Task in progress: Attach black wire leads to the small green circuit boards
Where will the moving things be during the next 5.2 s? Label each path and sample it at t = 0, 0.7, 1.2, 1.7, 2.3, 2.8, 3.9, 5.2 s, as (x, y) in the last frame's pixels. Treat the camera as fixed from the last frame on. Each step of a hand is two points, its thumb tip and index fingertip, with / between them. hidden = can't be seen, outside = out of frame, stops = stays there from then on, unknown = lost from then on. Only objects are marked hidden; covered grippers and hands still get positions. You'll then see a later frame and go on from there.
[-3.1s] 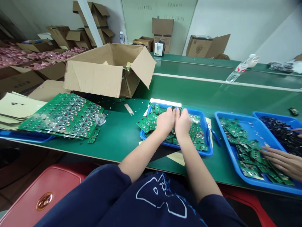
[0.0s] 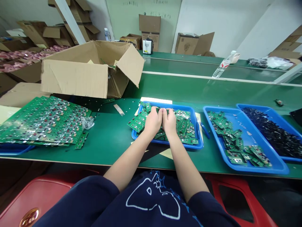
green circuit board panel: (137, 123) (137, 123) (137, 123) (137, 123) (137, 123) (140, 121) (146, 131) (138, 135)
left hand: (162, 109)/(159, 110) (162, 109)/(161, 111) (165, 108)/(162, 110) (164, 108)/(161, 110) (164, 113)/(157, 110) (139, 123)/(135, 120) (153, 126)/(148, 127) (145, 127)/(142, 129)
right hand: (164, 108)/(163, 113) (166, 108)/(165, 113) (168, 107)/(167, 113) (167, 107)/(166, 112) (167, 109)/(171, 109) (167, 111)/(169, 109) (148, 113)/(151, 119) (143, 118)/(147, 123)

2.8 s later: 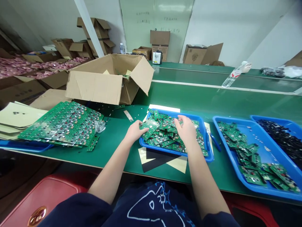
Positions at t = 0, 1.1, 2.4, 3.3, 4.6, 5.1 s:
green circuit board panel: (149, 128) (156, 138) (148, 141) (151, 136) (152, 140) (150, 131)
left hand: (148, 129)/(143, 126) (162, 133)/(157, 134) (154, 134)/(151, 135) (155, 137)/(155, 125) (157, 137)/(154, 132) (155, 135)/(155, 124)
right hand: (176, 119)/(177, 116) (157, 120)/(159, 126) (152, 125)/(156, 130) (153, 122)/(157, 128) (152, 123)/(158, 124) (156, 118)/(161, 122)

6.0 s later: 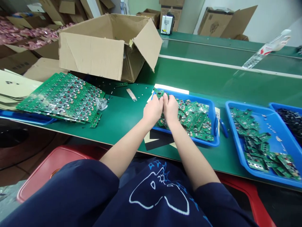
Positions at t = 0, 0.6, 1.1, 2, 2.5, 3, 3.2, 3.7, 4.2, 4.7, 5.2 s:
black paper sheet: (158, 143) (158, 143) (158, 143) (158, 143) (160, 140) (156, 148) (158, 149) (174, 149) (182, 148) (167, 151) (174, 156)
black paper sheet: (155, 135) (155, 135) (155, 135) (155, 135) (155, 135) (155, 135) (170, 141) (151, 146) (162, 142) (186, 146) (194, 148)
pale yellow paper sheet: (174, 145) (174, 145) (174, 145) (174, 145) (174, 145) (183, 148) (144, 138) (154, 136) (158, 132) (174, 137) (174, 137)
left hand: (161, 97)/(158, 101) (165, 105)/(158, 106) (153, 103)/(150, 98) (163, 121)/(163, 118) (154, 145)/(154, 131) (144, 155)/(149, 142) (137, 148)/(145, 141) (150, 147)/(150, 133) (158, 150)/(158, 138) (159, 142)/(158, 145) (160, 144)/(164, 144)
right hand: (165, 93)/(165, 102) (165, 97)/(169, 99) (204, 107)/(208, 103) (192, 108)/(193, 103) (192, 126)/(185, 123) (161, 159)/(155, 150) (163, 155)/(159, 144) (175, 158)/(172, 150) (181, 156)/(176, 149) (171, 154)/(165, 147) (160, 142)/(155, 139)

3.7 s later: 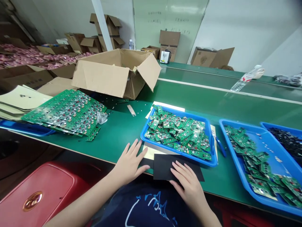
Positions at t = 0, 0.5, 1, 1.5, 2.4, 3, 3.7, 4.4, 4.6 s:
black paper sheet: (172, 168) (181, 166) (165, 170) (172, 175) (173, 177) (170, 175) (156, 162) (163, 154) (165, 153)
black paper sheet: (148, 164) (160, 159) (184, 164) (189, 167) stops
pale yellow paper sheet: (152, 153) (156, 148) (182, 167) stops
black wire lead: hidden hidden hidden hidden hidden hidden (266, 204) (223, 184) (219, 184)
left hand: (148, 165)/(148, 149) (156, 168)/(156, 155) (157, 160)/(156, 163) (158, 162)/(163, 161) (160, 159)/(163, 167) (159, 156)/(160, 165) (136, 144)/(137, 140) (157, 164)/(157, 153) (164, 134)/(164, 130)
right hand: (174, 180)/(170, 170) (180, 176)/(174, 169) (169, 173)/(163, 166) (158, 159)/(153, 155) (163, 160)/(158, 161) (162, 158)/(159, 160) (294, 190)/(293, 192) (227, 169)/(231, 167) (222, 168)/(224, 166)

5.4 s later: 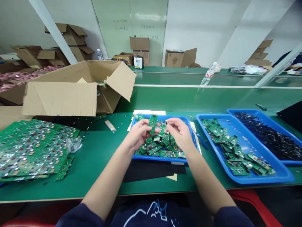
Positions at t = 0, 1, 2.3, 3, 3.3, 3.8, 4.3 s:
black wire lead: (168, 136) (162, 138) (165, 137) (168, 127) (168, 128) (166, 139) (175, 144)
small green circuit board: (153, 124) (159, 136) (162, 138) (162, 134) (162, 135) (157, 135) (162, 140)
left hand: (152, 129)/(149, 124) (162, 138)/(165, 140) (163, 140)/(159, 149) (161, 140)/(165, 130) (162, 140)/(166, 130) (154, 132)/(156, 123) (159, 144)/(167, 142)
right hand: (168, 127)/(167, 124) (164, 140)/(156, 130) (166, 135)/(161, 135) (165, 137)/(165, 137) (167, 136)/(167, 137) (166, 140)/(161, 140) (213, 120)/(210, 121)

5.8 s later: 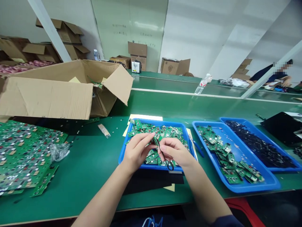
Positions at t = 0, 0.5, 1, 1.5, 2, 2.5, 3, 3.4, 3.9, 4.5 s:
black wire lead: (168, 163) (161, 141) (163, 140) (165, 132) (169, 133) (168, 159) (169, 160) (162, 147) (164, 132) (203, 134)
small green circuit board: (156, 141) (159, 142) (159, 149) (161, 143) (161, 140) (157, 145) (159, 142) (159, 141) (160, 139) (196, 138)
left hand: (154, 145)/(157, 134) (159, 147)/(163, 138) (162, 147)/(167, 147) (159, 146)/(162, 138) (157, 144)/(163, 137) (151, 145)/(158, 141) (154, 144)/(162, 136) (157, 143)/(164, 135) (159, 143)/(163, 135) (158, 142)/(160, 138)
right hand: (159, 147)/(161, 154) (162, 142)/(161, 145) (165, 140)/(164, 142) (176, 136)/(177, 130) (165, 140)/(164, 143) (170, 133)/(166, 134) (163, 146)/(163, 151) (162, 145)/(164, 149) (162, 139)/(164, 132) (205, 133)/(208, 128)

